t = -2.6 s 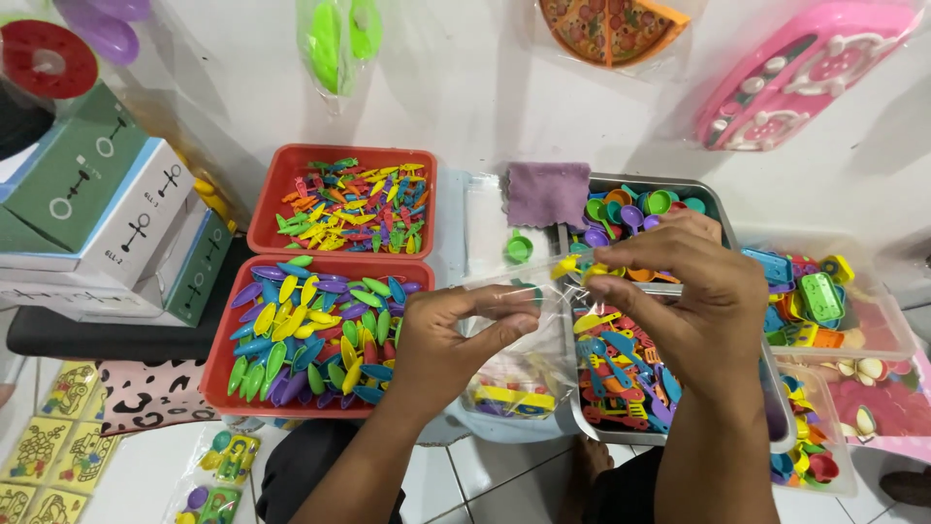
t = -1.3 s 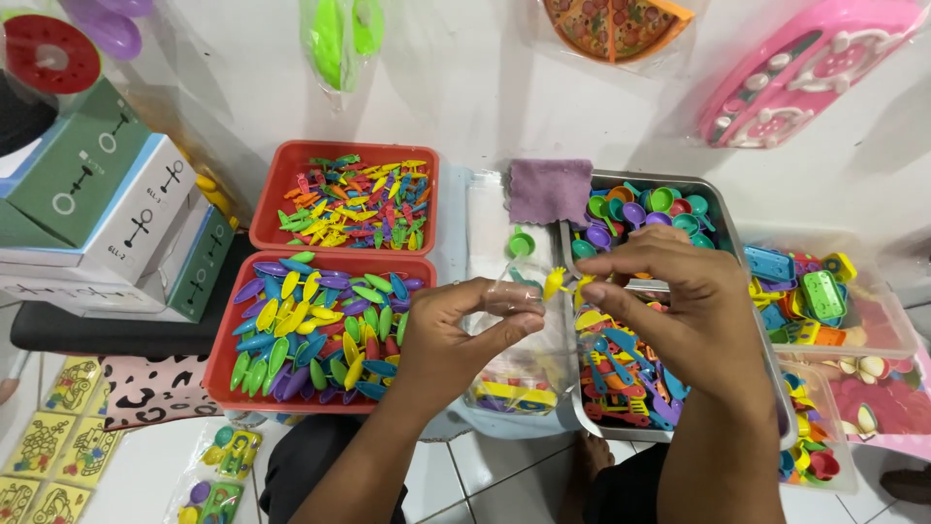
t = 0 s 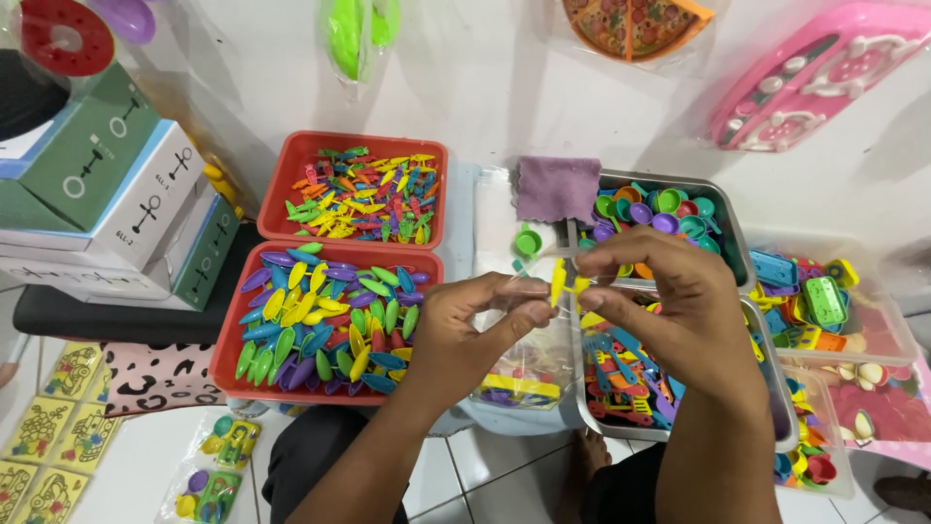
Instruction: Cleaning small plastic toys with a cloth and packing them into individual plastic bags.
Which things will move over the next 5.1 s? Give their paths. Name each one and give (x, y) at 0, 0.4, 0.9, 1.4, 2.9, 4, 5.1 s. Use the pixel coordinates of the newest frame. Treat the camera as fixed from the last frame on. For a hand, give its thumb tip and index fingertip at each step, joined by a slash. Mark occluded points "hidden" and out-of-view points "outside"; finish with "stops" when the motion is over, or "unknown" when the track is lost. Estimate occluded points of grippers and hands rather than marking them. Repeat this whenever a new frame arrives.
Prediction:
clear plastic bag with toys: (524, 352) (524, 350) (525, 336) (566, 322) (562, 297) (565, 265) (553, 274)
small yellow toy vegetables: (560, 281) (570, 278) (546, 320) (602, 293) (599, 321) (570, 292) hidden
left hand: (540, 317)/(546, 298) (539, 314)/(546, 295) (535, 297)/(539, 280) (560, 363)/(561, 316) (551, 358)/(550, 318) (544, 339)/(540, 298) (543, 306)/(548, 302)
right hand: (586, 302)/(587, 267) (586, 298)/(599, 248) (559, 330)/(556, 313) (612, 301)/(632, 274) (578, 304)/(569, 288) (592, 284)/(588, 270) (568, 299)/(559, 256)

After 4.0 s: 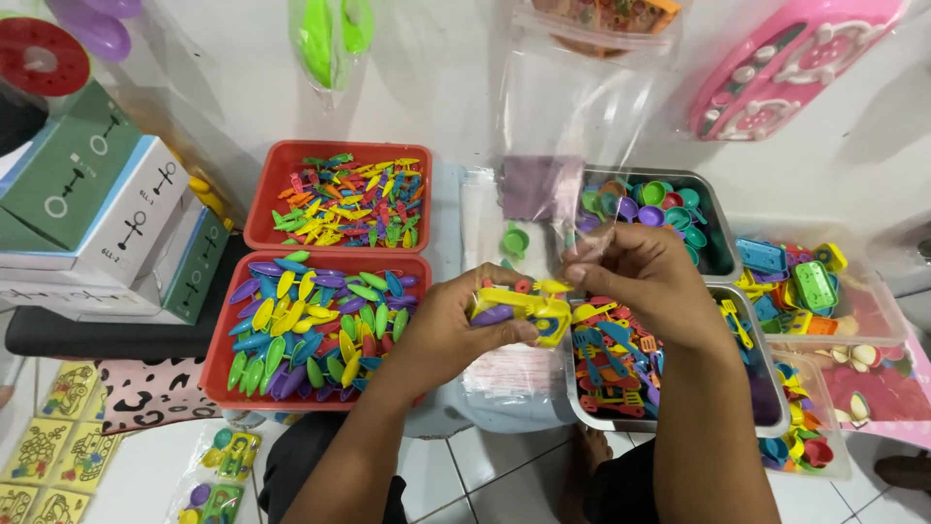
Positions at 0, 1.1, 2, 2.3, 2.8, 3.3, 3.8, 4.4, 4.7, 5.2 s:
clear plastic bag with toys: (545, 262) (534, 271) (525, 297) (503, 319) (493, 290) (496, 295) (524, 396) (511, 352) stops
green toy pot: (514, 242) (514, 242) (514, 242) (514, 242) (514, 242) (521, 219) (680, 172) (584, 248) (575, 240) (536, 271)
left hand: (527, 336)/(523, 295) (523, 303)/(529, 299) (518, 280)/(509, 245) (487, 255)/(500, 243) (472, 240)/(490, 225) (487, 258)/(504, 241) (544, 333)/(554, 316) (527, 299)/(534, 285) (538, 313)/(543, 298) (538, 311)/(544, 294)
right hand: (573, 279)/(569, 265) (551, 295)/(540, 253) (543, 313)/(526, 316) (514, 384)/(497, 346) (535, 253)/(542, 235) (546, 223)/(550, 198) (709, 203)/(717, 192) (614, 262)/(618, 245) (602, 255)/(605, 237) (568, 283)/(561, 263)

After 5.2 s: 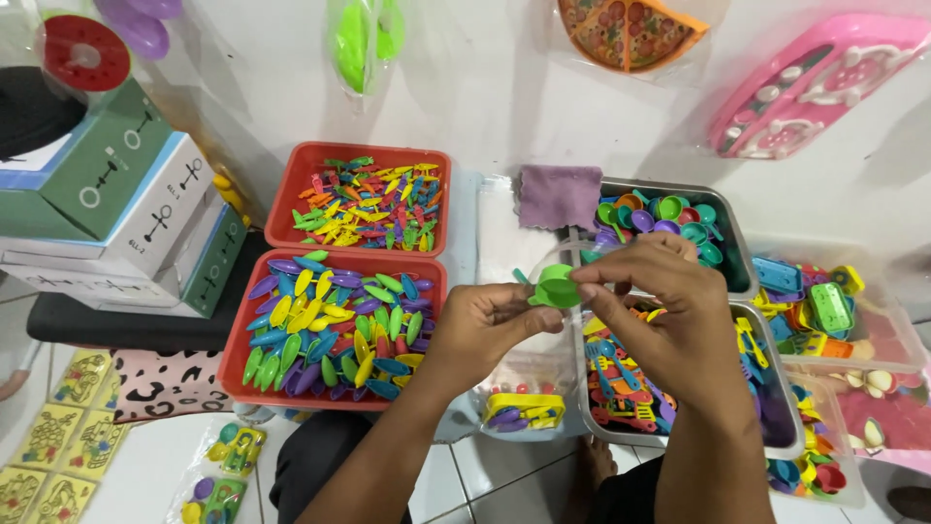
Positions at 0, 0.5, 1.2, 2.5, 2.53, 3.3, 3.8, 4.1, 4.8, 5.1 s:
clear plastic bag with toys: (527, 367) (528, 370) (529, 359) (474, 278) (473, 278) (503, 297) (516, 282) (522, 325) (561, 321) (573, 320)
green toy pot: (557, 287) (546, 299) (533, 300) (471, 276) (471, 278) (471, 284) (492, 305) (504, 318) (528, 330) (525, 330)
teal toy frying pan: (522, 278) (522, 278) (522, 278) (522, 278) (522, 278) (565, 264) (591, 255) (693, 240) (774, 239) (730, 261)
left hand: (552, 323)/(558, 307) (553, 328)/(557, 300) (550, 325)/(552, 280) (492, 295)/(483, 252) (493, 296)/(484, 253) (507, 289)/(498, 264) (520, 325)/(514, 288) (525, 342)/(527, 307) (533, 355)/(530, 319) (532, 353)/(533, 319)
right hand: (584, 298)/(578, 277) (575, 314)/(558, 304) (585, 278)/(587, 265) (558, 301)/(544, 280) (553, 305)/(538, 281) (535, 328)/(528, 303) (574, 287)/(573, 252) (714, 226)/(711, 217) (716, 250)/(720, 239) (684, 264)/(679, 250)

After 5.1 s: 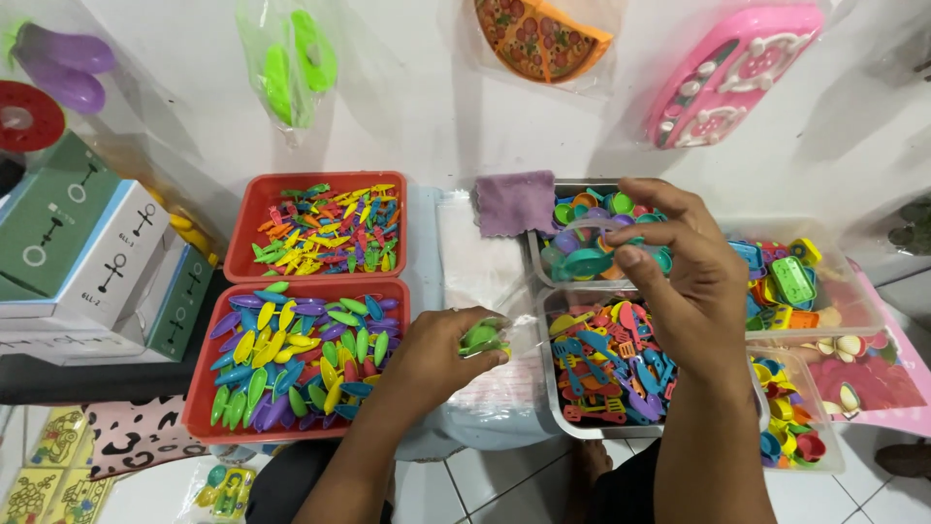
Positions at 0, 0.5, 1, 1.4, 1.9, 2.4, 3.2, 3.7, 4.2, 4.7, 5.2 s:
clear plastic bag with toys: (527, 323) (529, 324) (525, 326) (495, 307) (491, 314) (482, 316) (474, 291) (476, 302) (482, 310) (522, 303) (485, 276)
green toy pot: (480, 338) (484, 343) (486, 340) (474, 325) (462, 321) (465, 323) (465, 307) (462, 307) (467, 314) (503, 302) (463, 265)
teal toy frying pan: (585, 262) (580, 263) (554, 324) (513, 308) (507, 321) (496, 329) (501, 303) (500, 305) (506, 309) (548, 300) (509, 259)
left hand: (497, 359)/(496, 326) (500, 362)/(503, 328) (501, 367)/(503, 334) (501, 346)/(494, 303) (491, 342)/(486, 297) (477, 311)/(484, 288) (435, 278)/(433, 248) (444, 277)/(433, 261) (446, 285)/(446, 279) (527, 364)/(517, 297) (489, 316)/(476, 279)
right hand: (615, 259)/(609, 246) (613, 251)/(603, 240) (596, 271)/(613, 199) (527, 313)/(516, 288) (512, 314)/(508, 302) (512, 308)/(509, 297) (533, 268)/(555, 238) (532, 280)/(532, 255) (542, 281)/(540, 264) (572, 256)/(575, 243) (605, 240)/(568, 210)

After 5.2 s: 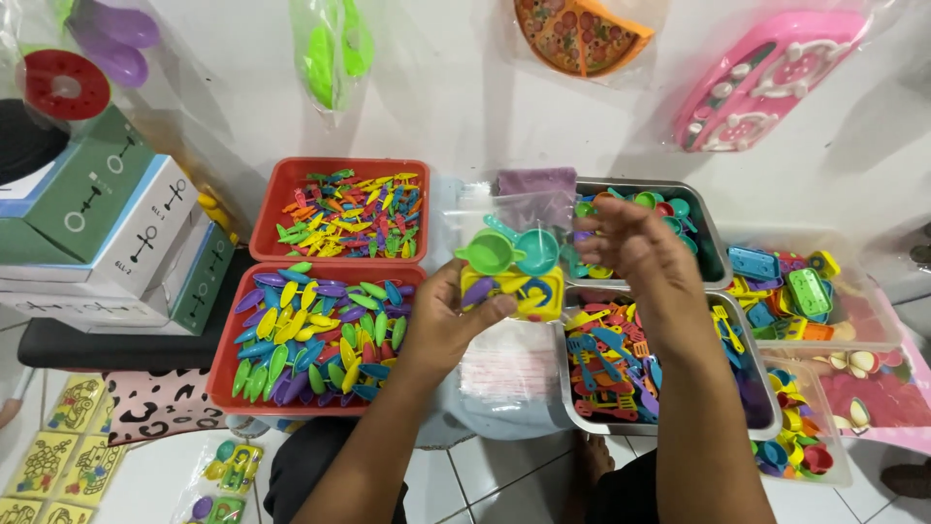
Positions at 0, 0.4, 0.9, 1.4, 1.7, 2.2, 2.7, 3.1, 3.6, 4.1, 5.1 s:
clear plastic bag with toys: (511, 265) (515, 266) (516, 270) (516, 289) (521, 320) (514, 357) (527, 271) (533, 268) (521, 276) (527, 264) (548, 273)
green toy pot: (489, 253) (495, 262) (498, 269) (499, 285) (493, 323) (490, 365) (509, 260) (507, 265) (504, 272) (514, 280) (530, 265)
teal toy frying pan: (535, 250) (540, 257) (540, 261) (539, 275) (527, 305) (514, 337) (549, 253) (549, 253) (538, 259) (549, 257) (569, 254)
left hand: (512, 305)/(500, 268) (521, 312)/(504, 266) (529, 322)/(508, 273) (470, 260)/(485, 251) (485, 281)/(467, 231) (499, 290)/(503, 291) (404, 257)/(478, 222) (515, 282)/(516, 259) (504, 277)/(520, 281) (495, 290)/(552, 277) (539, 288)/(541, 264)
right hand: (635, 235)/(597, 205) (551, 291)/(554, 273) (523, 310)/(531, 279) (539, 324)/(532, 289) (539, 348)/(525, 314) (543, 372)/(534, 355) (556, 295)/(565, 245) (559, 292)/(580, 238) (520, 298)/(583, 232) (512, 311)/(508, 244) (588, 293)/(579, 276)

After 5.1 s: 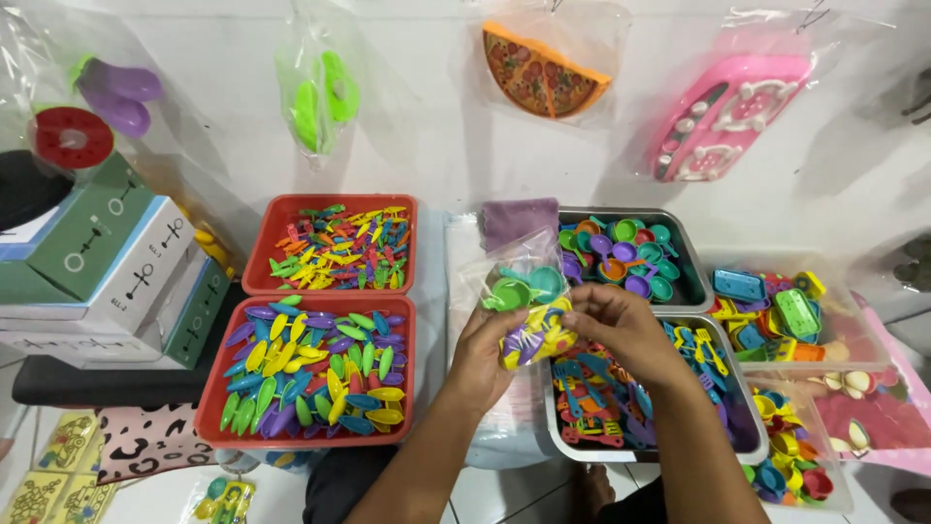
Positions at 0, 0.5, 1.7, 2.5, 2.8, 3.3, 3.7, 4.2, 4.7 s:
clear plastic bag with toys: (525, 301) (551, 271) (580, 307) (601, 354) (600, 356) (580, 339) (593, 280) (342, 203) (417, 298)
green toy pot: (508, 294) (525, 262) (566, 302) (614, 350) (616, 347) (590, 327) (581, 264) (335, 194) (409, 285)
teal toy frying pan: (544, 282) (566, 256) (604, 303) (634, 365) (634, 370) (608, 353) (623, 288) (361, 199) (425, 285)
left hand: (516, 316)/(519, 293) (559, 311)/(541, 282) (574, 355)/(558, 323) (580, 386)/(580, 355) (579, 382)/(576, 363) (558, 366)/(551, 349) (539, 309)/(547, 275) (337, 230)/(339, 230) (411, 307)/(410, 307)
right hand: (564, 319)/(556, 303) (646, 262)/(589, 277) (601, 327)/(614, 304) (616, 322)/(618, 311) (622, 309)/(620, 301) (624, 308)/(622, 295) (796, 360)/(784, 314) (562, 415)/(571, 367) (539, 433)/(551, 410)

